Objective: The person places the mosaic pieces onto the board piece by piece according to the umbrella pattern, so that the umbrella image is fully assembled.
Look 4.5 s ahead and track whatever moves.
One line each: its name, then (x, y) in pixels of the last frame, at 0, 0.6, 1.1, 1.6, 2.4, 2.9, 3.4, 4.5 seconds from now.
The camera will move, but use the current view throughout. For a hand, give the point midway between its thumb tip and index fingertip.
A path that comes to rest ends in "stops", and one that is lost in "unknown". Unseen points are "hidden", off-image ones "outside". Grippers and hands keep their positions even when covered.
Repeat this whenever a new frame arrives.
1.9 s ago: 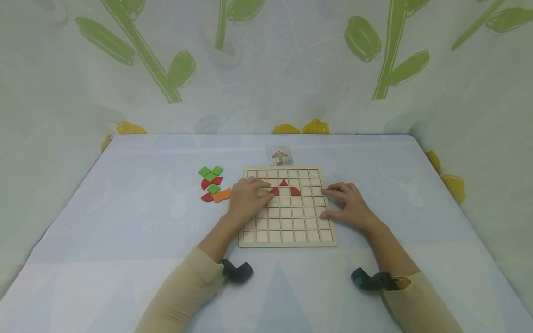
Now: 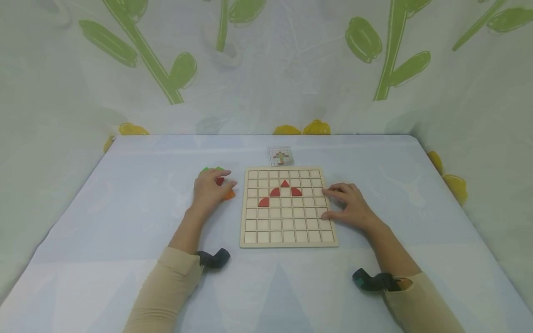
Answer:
red quarter-circle mosaic piece: (220, 181) (220, 181) (219, 180) (219, 181) (226, 182) (233, 183) (246, 183) (274, 192)
left hand: (230, 176) (220, 179) (222, 181) (222, 182) (223, 181) (230, 182) (244, 183) (272, 193)

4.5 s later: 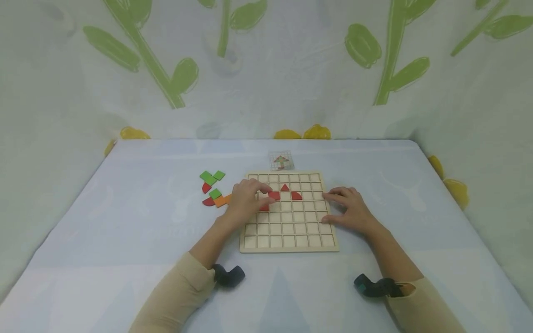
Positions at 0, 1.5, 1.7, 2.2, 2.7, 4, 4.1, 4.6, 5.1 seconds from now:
red quarter-circle mosaic piece: (274, 195) (306, 204) stops
left hand: (272, 196) (305, 204) (308, 205) (310, 206) (308, 207) (280, 206) (276, 207) (260, 206) (242, 202)

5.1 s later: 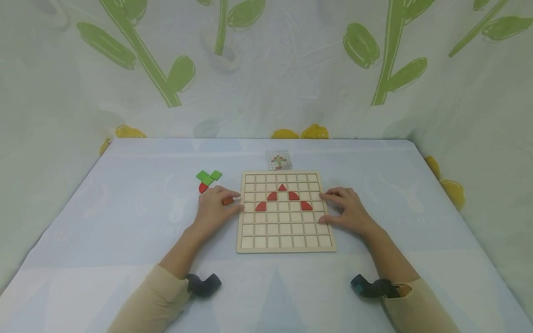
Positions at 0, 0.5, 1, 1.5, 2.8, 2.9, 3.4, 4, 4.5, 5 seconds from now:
left hand: (239, 202) (221, 197) (202, 188) (201, 189) (197, 194) (198, 195) (199, 195) stops

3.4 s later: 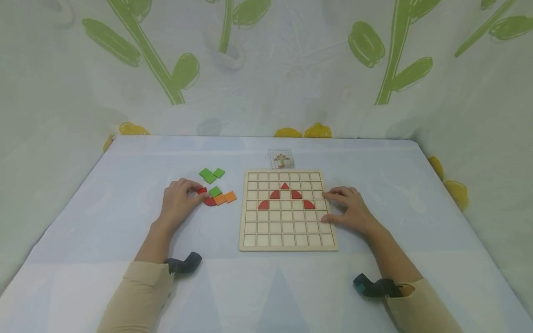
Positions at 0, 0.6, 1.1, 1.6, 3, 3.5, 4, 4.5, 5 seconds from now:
red quarter-circle mosaic piece: (202, 191) (206, 188) (207, 187) (204, 189) (211, 185) (224, 189) (236, 192) (248, 199) (260, 208)
left hand: (202, 193) (205, 190) (204, 188) (202, 189) (211, 187) (224, 191) (236, 194) (248, 200) (260, 210)

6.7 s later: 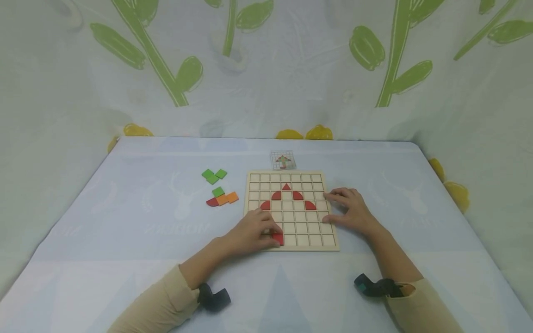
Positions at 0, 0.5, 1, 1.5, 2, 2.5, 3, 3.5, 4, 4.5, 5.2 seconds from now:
red quarter-circle mosaic piece: (212, 203) (212, 203) (212, 203) (212, 203) (212, 203) (212, 203) (212, 203) (213, 203) (215, 210) (220, 211) (231, 213)
left hand: (279, 241) (280, 241) (276, 234) (265, 224) (250, 214) (235, 209) (219, 205) (210, 205) (210, 212) (214, 215) (226, 216)

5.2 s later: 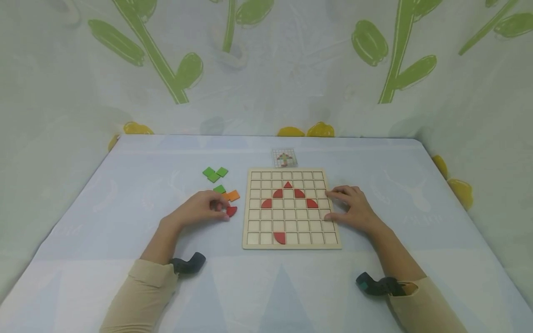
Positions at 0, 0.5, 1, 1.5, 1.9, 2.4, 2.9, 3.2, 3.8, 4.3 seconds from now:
red quarter-circle mosaic piece: (232, 211) (241, 213) (251, 217) (262, 222) (270, 226) (281, 230) (288, 235) stops
left hand: (227, 214) (236, 217) (247, 222) (258, 226) (266, 230) (277, 235) (285, 239) stops

